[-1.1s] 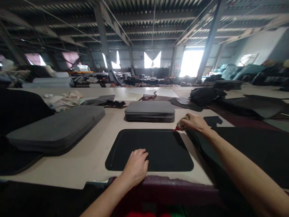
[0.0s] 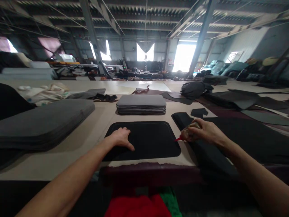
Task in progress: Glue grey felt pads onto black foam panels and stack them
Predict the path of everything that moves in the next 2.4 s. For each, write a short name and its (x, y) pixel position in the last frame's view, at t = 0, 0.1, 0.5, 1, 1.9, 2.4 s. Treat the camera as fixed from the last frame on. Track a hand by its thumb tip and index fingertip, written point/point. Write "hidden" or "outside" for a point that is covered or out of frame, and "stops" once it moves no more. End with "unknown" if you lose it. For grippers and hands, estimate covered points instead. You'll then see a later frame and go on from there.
glue bottle with red nozzle: (190, 131) (193, 136) (198, 147) (168, 143) (118, 143) (151, 129)
left hand: (134, 151)/(130, 134) (134, 151)/(130, 134) (134, 151)/(130, 134) (126, 136)/(130, 131) (125, 133)/(130, 131) (122, 133)/(129, 130)
right hand: (189, 127)/(191, 126) (193, 131)/(194, 130) (199, 142)/(199, 139) (169, 139)/(169, 135) (120, 140)/(121, 134) (156, 122)/(156, 124)

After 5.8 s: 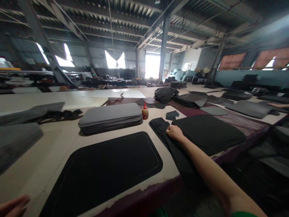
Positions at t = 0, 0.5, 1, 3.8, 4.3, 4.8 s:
long black strip: (175, 148) (182, 145) (170, 177) (104, 186) (107, 186) (108, 187)
right hand: (165, 130)/(168, 131) (176, 123)/(177, 126) (170, 171)/(177, 173) (158, 155)/(161, 158) stops

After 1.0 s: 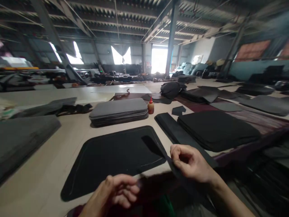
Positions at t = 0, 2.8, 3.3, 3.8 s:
long black strip: (174, 168) (113, 172) (115, 172) (116, 173)
right hand: (173, 162)/(180, 164) (163, 148)/(165, 151) stops

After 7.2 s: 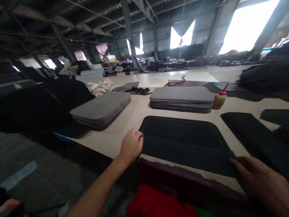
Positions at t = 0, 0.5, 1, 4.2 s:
glue bottle with red nozzle: (219, 100) (219, 100) (219, 100) (228, 87)
long black strip: (184, 156) (182, 154) (178, 154) (178, 154)
left hand: (144, 138)/(145, 138) (185, 179)/(180, 149) (149, 162)/(149, 144) (162, 173)/(165, 150)

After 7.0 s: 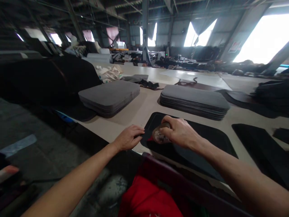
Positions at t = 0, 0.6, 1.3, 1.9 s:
glue bottle with red nozzle: (160, 134) (163, 136) (209, 152) outside
right hand: (164, 129)/(163, 129) (167, 129)/(166, 129) (213, 143)/(209, 142) outside

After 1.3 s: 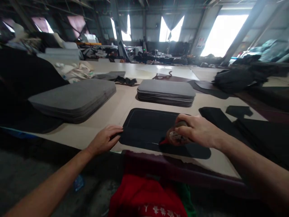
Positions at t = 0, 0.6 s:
glue bottle with red nozzle: (177, 136) (230, 146)
right hand: (179, 128)/(177, 127) (233, 138)/(230, 138)

